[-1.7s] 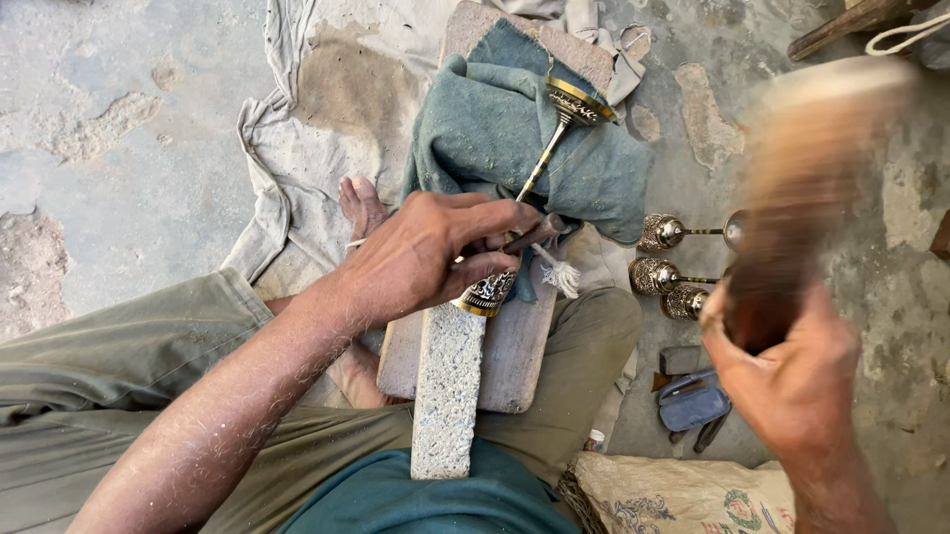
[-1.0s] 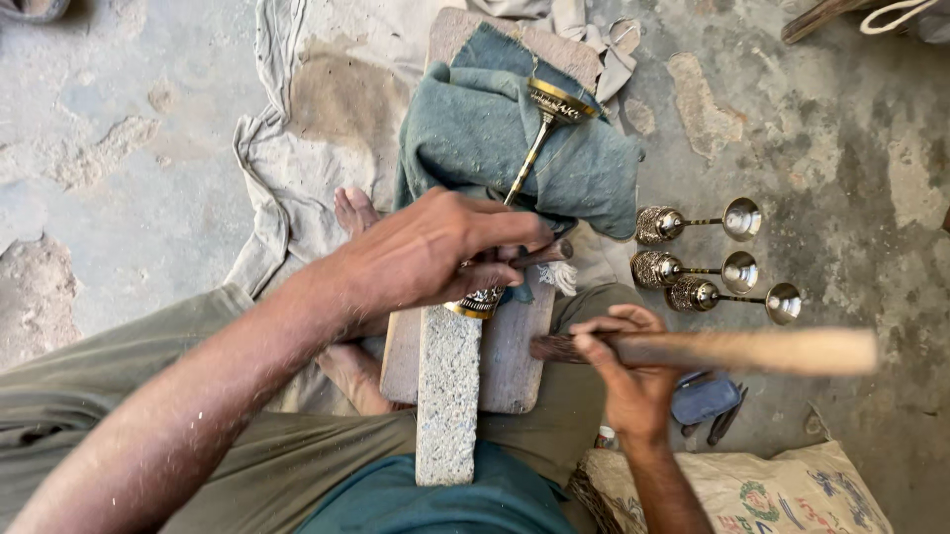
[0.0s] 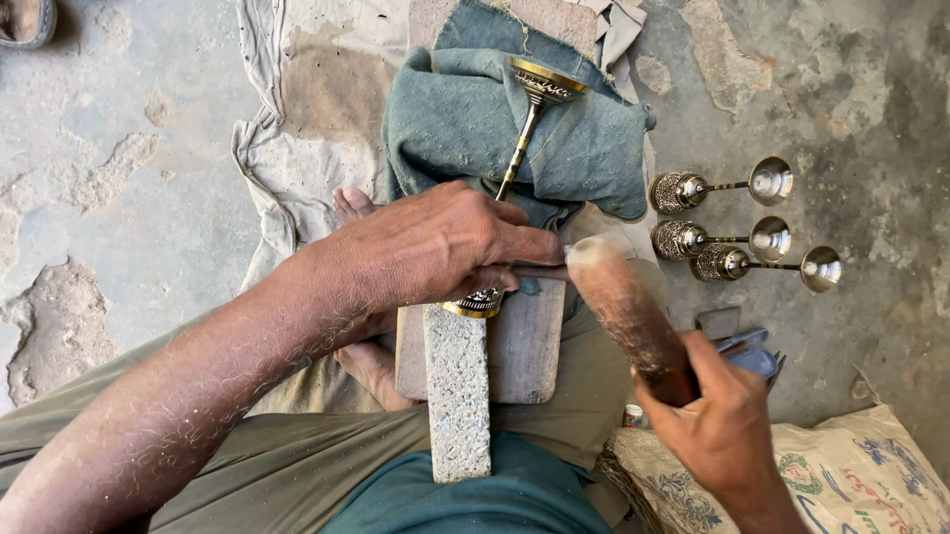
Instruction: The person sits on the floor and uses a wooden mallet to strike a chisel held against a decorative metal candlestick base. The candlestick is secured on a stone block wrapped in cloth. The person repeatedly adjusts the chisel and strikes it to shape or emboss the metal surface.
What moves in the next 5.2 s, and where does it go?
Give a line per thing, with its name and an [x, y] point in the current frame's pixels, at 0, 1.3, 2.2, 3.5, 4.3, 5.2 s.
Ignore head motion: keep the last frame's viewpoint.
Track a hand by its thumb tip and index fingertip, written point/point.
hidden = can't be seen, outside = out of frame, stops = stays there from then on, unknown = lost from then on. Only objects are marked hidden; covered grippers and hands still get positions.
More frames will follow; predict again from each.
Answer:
wooden mallet stick: [631, 319] [651, 308] [822, 312] [661, 177] [635, 210] [656, 197]
small metal chisel: [534, 271] [538, 261] [531, 259] [494, 205] [496, 206] [497, 214]
left hand: [512, 287]/[558, 250] [518, 285]/[554, 247] [517, 288]/[555, 241] [495, 245]/[501, 188] [494, 248]/[507, 190] [495, 253]/[506, 201]
right hand: [633, 384]/[655, 360] [649, 380]/[674, 353] [686, 336]/[711, 329] [731, 252]/[737, 206] [709, 264]/[717, 221] [716, 275]/[723, 230]

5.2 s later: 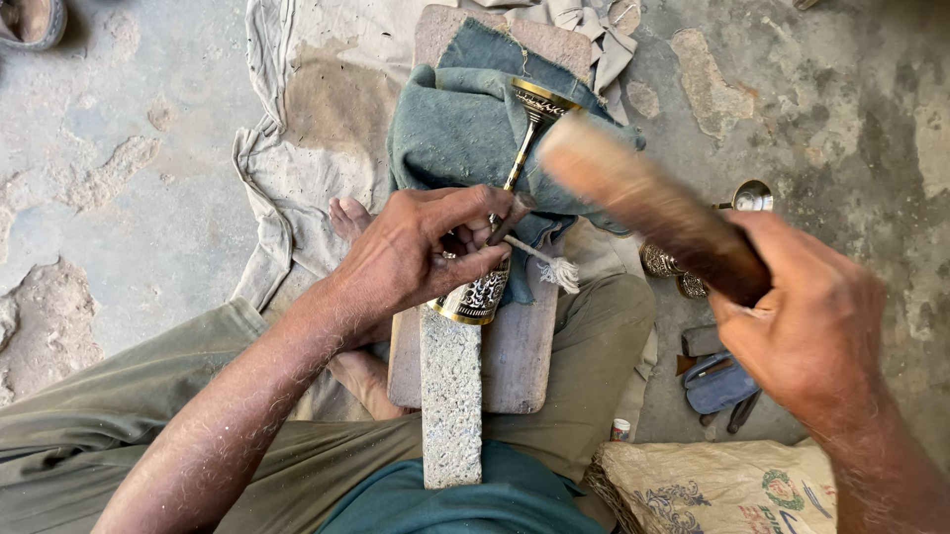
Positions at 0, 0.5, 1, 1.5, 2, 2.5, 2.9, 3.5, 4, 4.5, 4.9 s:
wooden mallet stick: [656, 211] [663, 222] [687, 317] [666, 319] [755, 330] [711, 308] [654, 315] [690, 306] [774, 350] [753, 311] [680, 319]
small metal chisel: [506, 221] [515, 231] [543, 264] [550, 271] [550, 251] [554, 262] [553, 263] [543, 264] [543, 260] [533, 259] [530, 271]
left hand: [503, 258]/[516, 209] [508, 267]/[525, 213] [533, 283]/[571, 242] [526, 284]/[568, 256] [534, 283]/[560, 239] [534, 286]/[576, 243] [530, 287]/[569, 247] [525, 289]/[566, 243] [529, 287]/[571, 238] [513, 289]/[548, 241] [512, 298]/[549, 255]
right hand: [711, 286]/[718, 244] [694, 288]/[710, 252] [573, 338]/[598, 315] [646, 375]/[674, 364] [653, 367]/[672, 360] [659, 367]/[690, 342] [645, 380]/[676, 359] [643, 370]/[669, 348] [662, 390]/[673, 380] [651, 370]/[669, 340] [635, 397]/[669, 360]

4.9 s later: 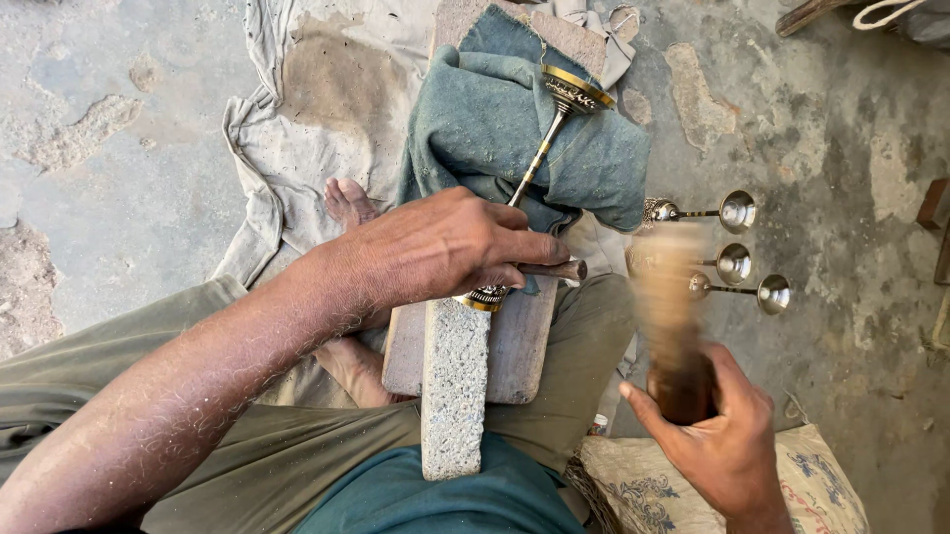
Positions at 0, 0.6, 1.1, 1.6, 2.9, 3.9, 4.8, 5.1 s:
wooden mallet stick: [675, 323] [674, 349] [659, 353] [651, 345] [648, 348] [772, 430] [776, 367] [644, 342]
small metal chisel: [546, 268] [548, 281] [551, 280] [549, 282] [542, 279] [526, 238] [542, 275] [535, 279]
left hand: [526, 293]/[565, 253] [517, 300]/[563, 267] [522, 299]/[575, 268] [525, 302]/[575, 270] [527, 302]/[573, 266] [512, 279]/[529, 231] [522, 295]/[565, 259] [509, 288]/[560, 262]
right hand: [628, 396]/[663, 362] [636, 393]/[660, 380] [628, 402]/[662, 377] [642, 402]/[676, 382] [641, 401]/[670, 387] [618, 391]/[657, 374] [648, 383]/[693, 358] [613, 405]/[640, 379]

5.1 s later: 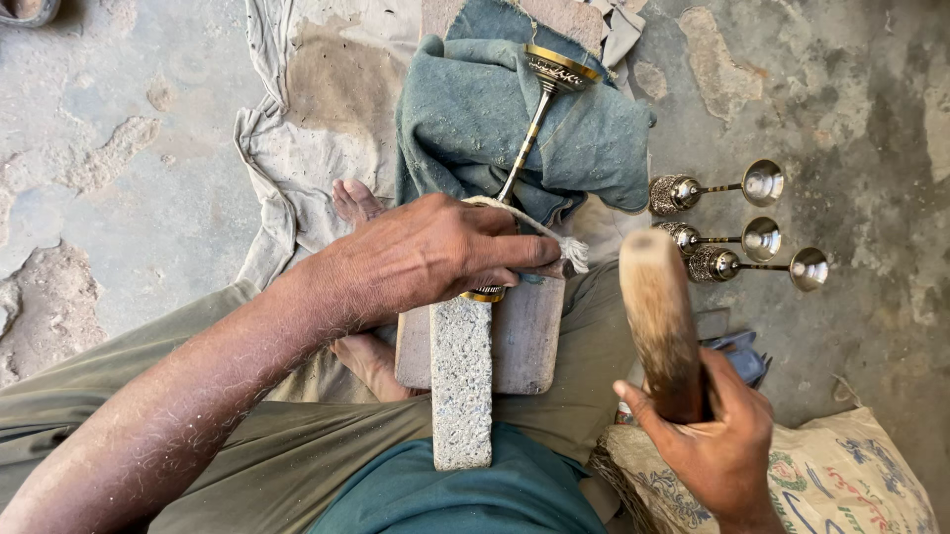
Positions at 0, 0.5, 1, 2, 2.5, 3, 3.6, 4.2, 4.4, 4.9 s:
wooden mallet stick: [662, 326] [671, 347] [679, 330] [783, 325] [808, 338] [792, 406] [560, 396] [560, 396] [560, 396] [527, 329]
small metal chisel: [534, 268] [533, 282] [535, 264] [537, 267] [533, 264] [529, 265] [369, 271] [412, 304] [412, 306] [405, 240]
left hand: [508, 279]/[559, 249] [508, 289]/[556, 264] [509, 286]/[553, 251] [509, 296]/[546, 250] [506, 295]/[549, 252] [505, 291]/[537, 250] [379, 297]/[375, 258] [389, 322]/[415, 282] [386, 322]/[419, 280] [428, 278]/[428, 250]
right hand: [632, 393]/[659, 365] [636, 383]/[658, 373] [649, 395]/[684, 369] [661, 384]/[694, 355] [662, 375]/[690, 359] [706, 363]/[750, 350] [566, 387]/[580, 368] [480, 287]/[482, 217] [471, 287]/[481, 223] [511, 277]/[505, 270]

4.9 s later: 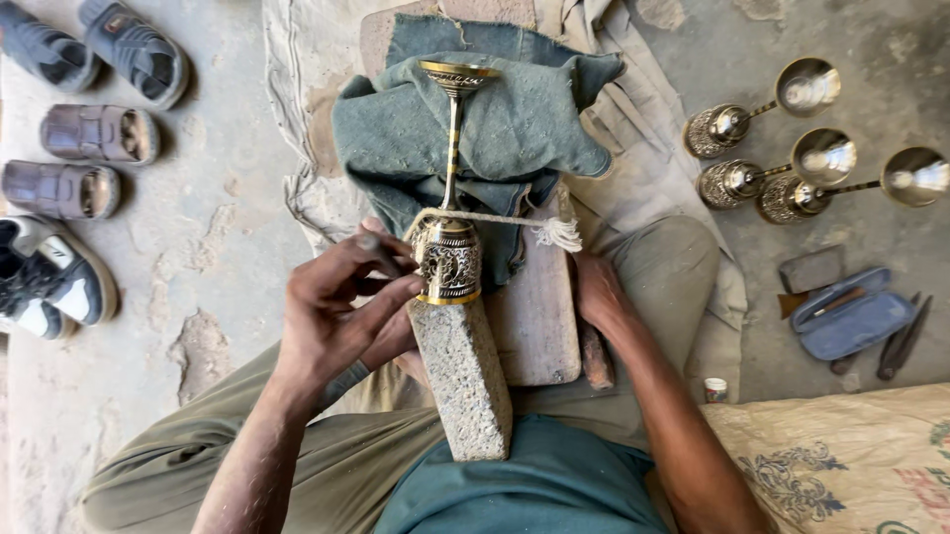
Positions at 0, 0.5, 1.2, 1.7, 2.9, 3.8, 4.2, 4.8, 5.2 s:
wooden mallet stick: [589, 311] [656, 325] [628, 232] [695, 187] [642, 181] [675, 177] [687, 238] [703, 315] [761, 172]
small metal chisel: [383, 258] [452, 222] [488, 221] [484, 224] [479, 221] [483, 224] [464, 232] [397, 322] [411, 233]
left hand: [414, 287]/[406, 262] [463, 253]/[462, 214] [480, 256]/[495, 199] [477, 257]/[492, 205] [469, 259]/[483, 201] [493, 260]/[502, 208] [474, 275]/[474, 218] [429, 338]/[418, 317] [438, 264]/[403, 258]
right hand: [569, 260]/[563, 254] [620, 339]/[634, 306] [686, 289]/[699, 235] [674, 275]/[698, 227] [676, 269]/[680, 215] [721, 257]/[729, 201] unknown

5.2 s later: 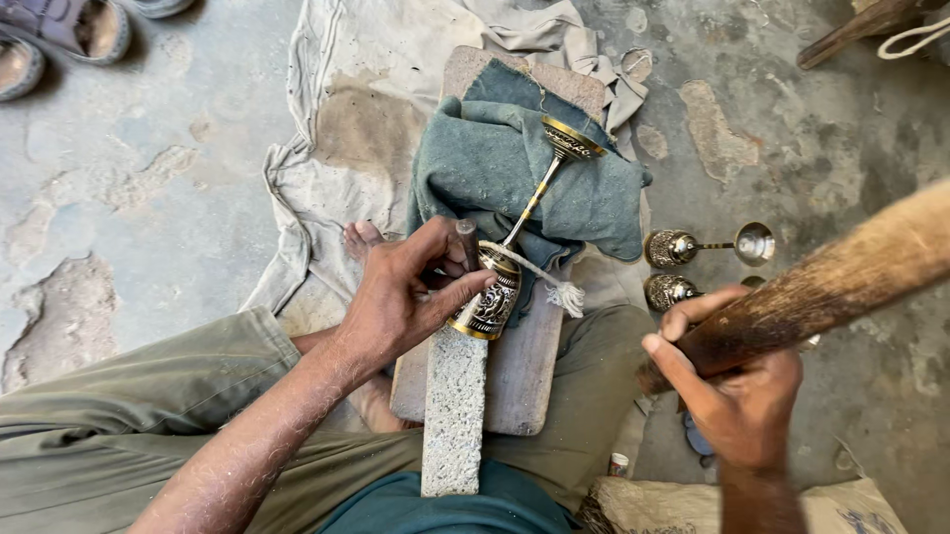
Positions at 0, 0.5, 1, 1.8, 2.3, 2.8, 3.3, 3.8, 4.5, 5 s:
wooden mallet stick: [809, 294] [636, 226] [583, 187] [597, 181] [639, 237] [624, 223] [889, 165] [754, 176] [662, 326] [656, 353]
small metal chisel: [469, 248] [465, 253] [469, 248] [478, 246] [483, 250] [475, 248] [461, 257] [511, 255] [540, 274] [454, 264]
left hand: [488, 284]/[453, 268] [490, 273]/[457, 255] [489, 277]/[469, 243] [492, 278]/[477, 230] [492, 276]/[481, 229] [488, 272]/[473, 236] [486, 273]/[457, 261] [509, 294]/[517, 246] [524, 299]/[556, 257] [470, 294]/[458, 256]
right hand: [661, 346]/[688, 318] [718, 280]/[711, 201] [697, 274]/[670, 168] [701, 271]/[673, 173] [721, 274]/[699, 196] [723, 265]/[716, 181] [706, 228]/[740, 127] [723, 250]/[755, 169] [678, 386]/[707, 326] [539, 374]/[563, 353]

